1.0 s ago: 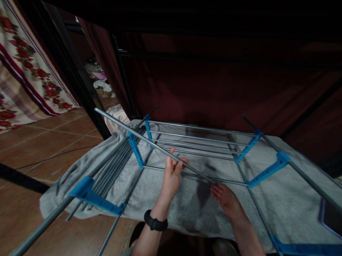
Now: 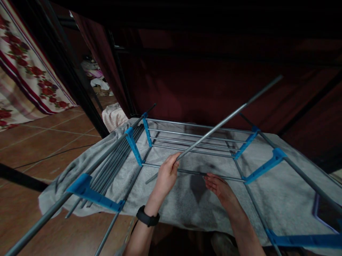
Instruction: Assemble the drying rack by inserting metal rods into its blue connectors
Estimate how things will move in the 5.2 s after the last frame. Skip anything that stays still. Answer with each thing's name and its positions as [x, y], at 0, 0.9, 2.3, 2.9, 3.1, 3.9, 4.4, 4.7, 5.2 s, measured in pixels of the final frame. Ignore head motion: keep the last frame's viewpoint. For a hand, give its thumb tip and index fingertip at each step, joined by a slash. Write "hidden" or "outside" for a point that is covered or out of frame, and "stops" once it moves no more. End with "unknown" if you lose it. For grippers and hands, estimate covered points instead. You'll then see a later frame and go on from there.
gray metal rod: [213, 131] [192, 169] [194, 172] [192, 173] [191, 173] [201, 174] [204, 173] stops
left hand: [179, 162]/[183, 154] [172, 171]/[181, 168] [172, 172]/[180, 170] [173, 175]/[180, 172] [175, 177]/[180, 174] [178, 185]/[172, 184] [182, 185]/[176, 185] [183, 184]/[177, 185] [178, 186]/[171, 184]
right hand: [210, 178]/[209, 175] [223, 174]/[223, 173] [225, 177]/[226, 175] [228, 173]/[228, 173] [230, 170]/[229, 169] [241, 165]/[243, 166] [235, 163]/[235, 162] [230, 163]/[230, 161] [235, 162]/[235, 161]

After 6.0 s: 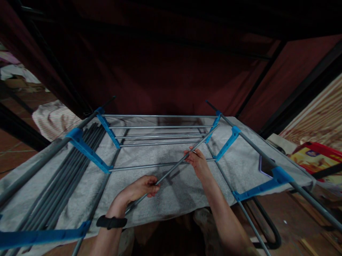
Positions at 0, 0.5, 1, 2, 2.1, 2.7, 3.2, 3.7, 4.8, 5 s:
gray metal rod: [177, 164] [175, 167] [176, 162] [177, 148] [179, 144] [177, 122] [172, 145] [177, 160] [177, 162] [175, 162]
left hand: [161, 190]/[156, 190] [161, 194]/[159, 190] [163, 193]/[164, 188] [173, 184]/[173, 179] [173, 182]/[173, 177] [158, 162]/[158, 159] [155, 160]/[155, 154] [147, 157]/[146, 153] [146, 163]/[145, 163] [148, 164]/[147, 163]
right hand: [190, 152]/[191, 149] [190, 152]/[190, 148] [182, 155]/[181, 150] [172, 162]/[171, 154] [174, 160]/[173, 152] [190, 156]/[187, 148] [195, 162]/[191, 158] [197, 166]/[192, 163] [202, 163]/[198, 161] [201, 163]/[197, 161]

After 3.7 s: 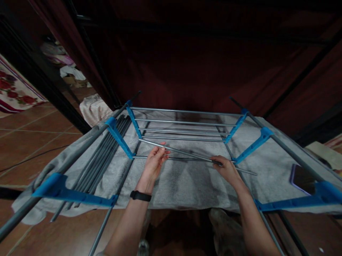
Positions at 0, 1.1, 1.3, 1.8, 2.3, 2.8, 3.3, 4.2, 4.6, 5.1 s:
gray metal rod: [194, 155] [193, 157] [191, 157] [187, 156] [189, 158] [190, 159] [188, 160] stops
left hand: [167, 149]/[165, 145] [164, 154]/[164, 153] [166, 155]/[165, 154] [160, 155]/[159, 154] [162, 157]/[161, 155] [163, 157]/[163, 155] [163, 156]/[165, 156] [164, 158]/[165, 157] [162, 157]/[163, 156] [150, 158]/[154, 155]
right hand: [214, 164]/[209, 161] [220, 162]/[215, 159] [219, 162]/[214, 159] [231, 161]/[231, 155] [237, 166]/[242, 156] [243, 165]/[245, 162] [241, 162]/[243, 162] [239, 163]/[240, 162] [238, 163]/[240, 161] [242, 163]/[242, 162]

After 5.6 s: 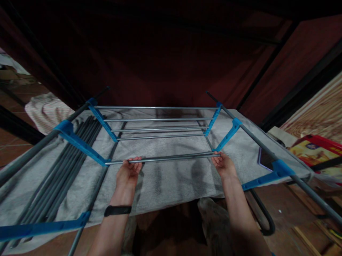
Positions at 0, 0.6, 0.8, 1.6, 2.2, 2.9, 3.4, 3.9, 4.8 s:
gray metal rod: [169, 159] [170, 159] [170, 159] [170, 159] [169, 159] [173, 159] [170, 157] [160, 153] [126, 143]
left hand: [128, 162]/[131, 161] [123, 161]/[129, 160] [123, 163]/[126, 160] [119, 159]/[125, 160] [115, 162]/[122, 161] [131, 159]/[131, 159] [139, 156]/[137, 156] [153, 151]/[150, 150] [159, 151]/[155, 145]
right hand: [219, 154]/[220, 153] [219, 154]/[219, 153] [219, 154]/[220, 153] [219, 153]/[219, 153] [221, 156]/[221, 154] [223, 154]/[222, 155] [220, 156]/[220, 155] [215, 158]/[215, 155] [195, 161]/[196, 161]

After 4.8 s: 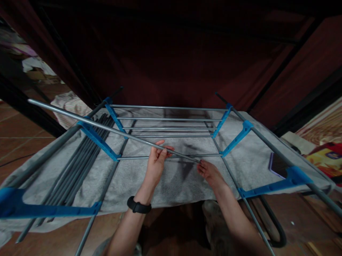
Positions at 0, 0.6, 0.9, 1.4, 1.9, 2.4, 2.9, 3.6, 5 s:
gray metal rod: [136, 139] [120, 114] [143, 99] [206, 115] [180, 150] [172, 157] [171, 160] [178, 161] [178, 156]
left hand: [168, 149]/[164, 143] [176, 154]/[171, 145] [172, 155]/[170, 143] [160, 156]/[162, 153] [149, 164]/[153, 160] [146, 166]/[153, 163] [149, 166]/[154, 162] [146, 164]/[151, 162] [131, 154]/[122, 149]
right hand: [201, 162]/[202, 162] [186, 165]/[184, 166] [189, 163]/[188, 162] [201, 160]/[202, 153] [206, 154]/[206, 149] [214, 150]/[213, 147] [212, 152]/[213, 153] [217, 156]/[217, 156] [222, 157]/[222, 156]

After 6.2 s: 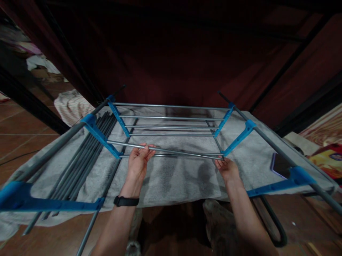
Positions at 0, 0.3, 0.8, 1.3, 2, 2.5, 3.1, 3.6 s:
gray metal rod: [170, 151] [166, 149] [158, 146] [155, 143] [134, 137] [124, 128] [121, 113] [125, 104]
left hand: [150, 146]/[146, 145] [150, 145]/[146, 143] [158, 146]/[153, 141] [161, 146]/[157, 141] [164, 147]/[161, 142] [168, 149]/[164, 143] [176, 154]/[174, 147] [177, 155]/[176, 148]
right hand: [223, 160]/[224, 157] [223, 160]/[225, 158] [216, 161]/[218, 158] [213, 162]/[215, 160] [201, 162]/[200, 161] [191, 166]/[191, 167] [184, 168]/[184, 170] [182, 170]/[180, 168]

